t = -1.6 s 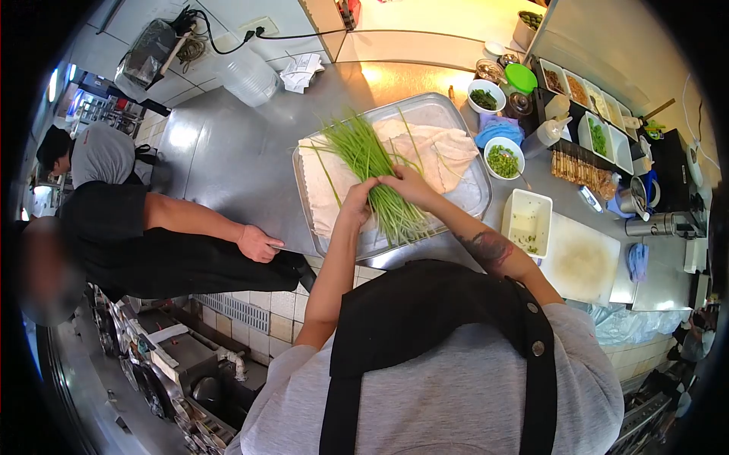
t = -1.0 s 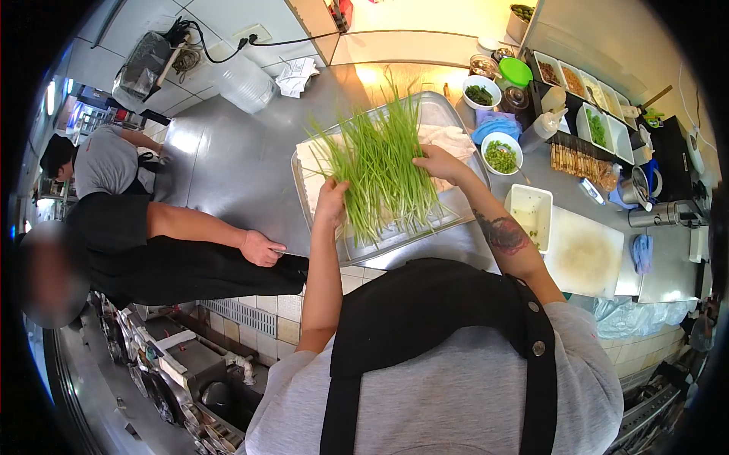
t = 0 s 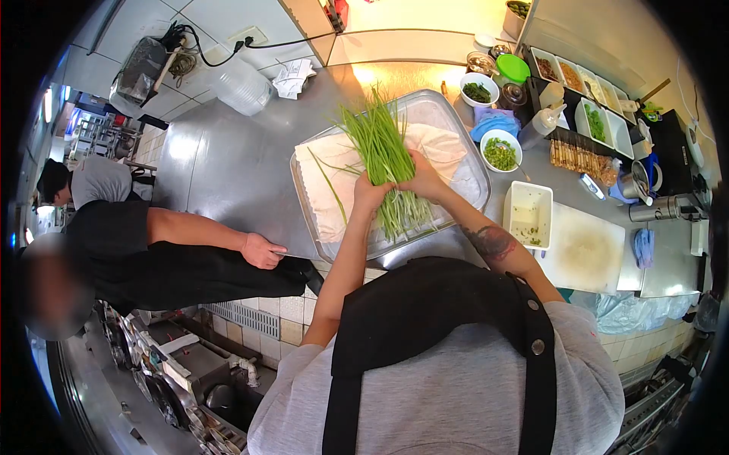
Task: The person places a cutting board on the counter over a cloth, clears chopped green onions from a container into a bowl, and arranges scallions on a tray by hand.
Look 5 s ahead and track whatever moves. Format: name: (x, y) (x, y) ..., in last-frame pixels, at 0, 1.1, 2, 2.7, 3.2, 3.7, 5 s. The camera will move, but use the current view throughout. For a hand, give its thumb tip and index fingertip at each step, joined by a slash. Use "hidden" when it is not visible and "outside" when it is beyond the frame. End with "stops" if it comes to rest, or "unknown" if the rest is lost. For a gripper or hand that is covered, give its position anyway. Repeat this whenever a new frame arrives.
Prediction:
left hand: (390, 184)/(385, 171) (375, 199)/(367, 191) (394, 173)/(396, 175) (396, 178)/(397, 178) (396, 178)/(395, 178) (398, 179)/(398, 177) (340, 198)/(328, 195)
right hand: (397, 185)/(404, 152) (403, 166)/(411, 164) (404, 178)/(407, 181) (405, 174)/(407, 173) (402, 175)/(404, 170) (404, 171)/(407, 171) (604, 302)/(614, 290)

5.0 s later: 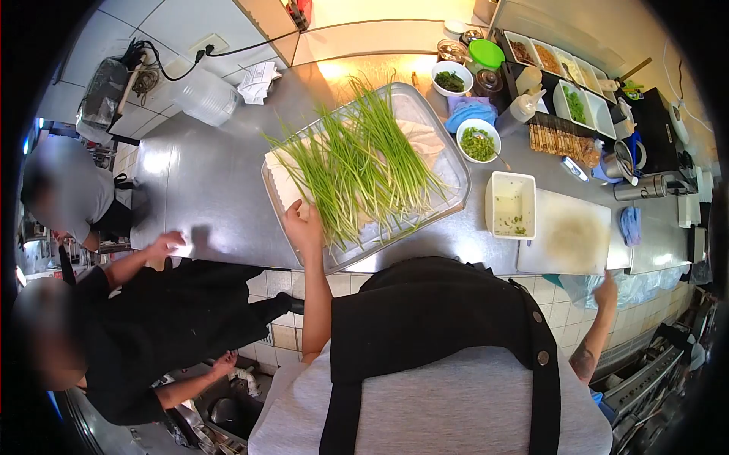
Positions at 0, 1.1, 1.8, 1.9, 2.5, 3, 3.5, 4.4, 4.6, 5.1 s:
left hand: (316, 204)/(302, 203) (353, 173)/(346, 150) (325, 230)/(315, 226) (327, 236)/(318, 233) (314, 247)/(313, 245) (358, 226)/(346, 213) (403, 228)/(406, 214) (391, 234)/(391, 227) (392, 238)/(391, 234) (393, 232)/(391, 229)
right hand: (594, 284)/(604, 271) (388, 156)/(384, 131) (386, 202)/(383, 190) (385, 208)/(383, 198) (348, 175)/(351, 170) (442, 176)/(444, 169) (439, 217)/(442, 212) (407, 173)/(392, 172) (434, 168)/(426, 163) (428, 189)/(426, 183)

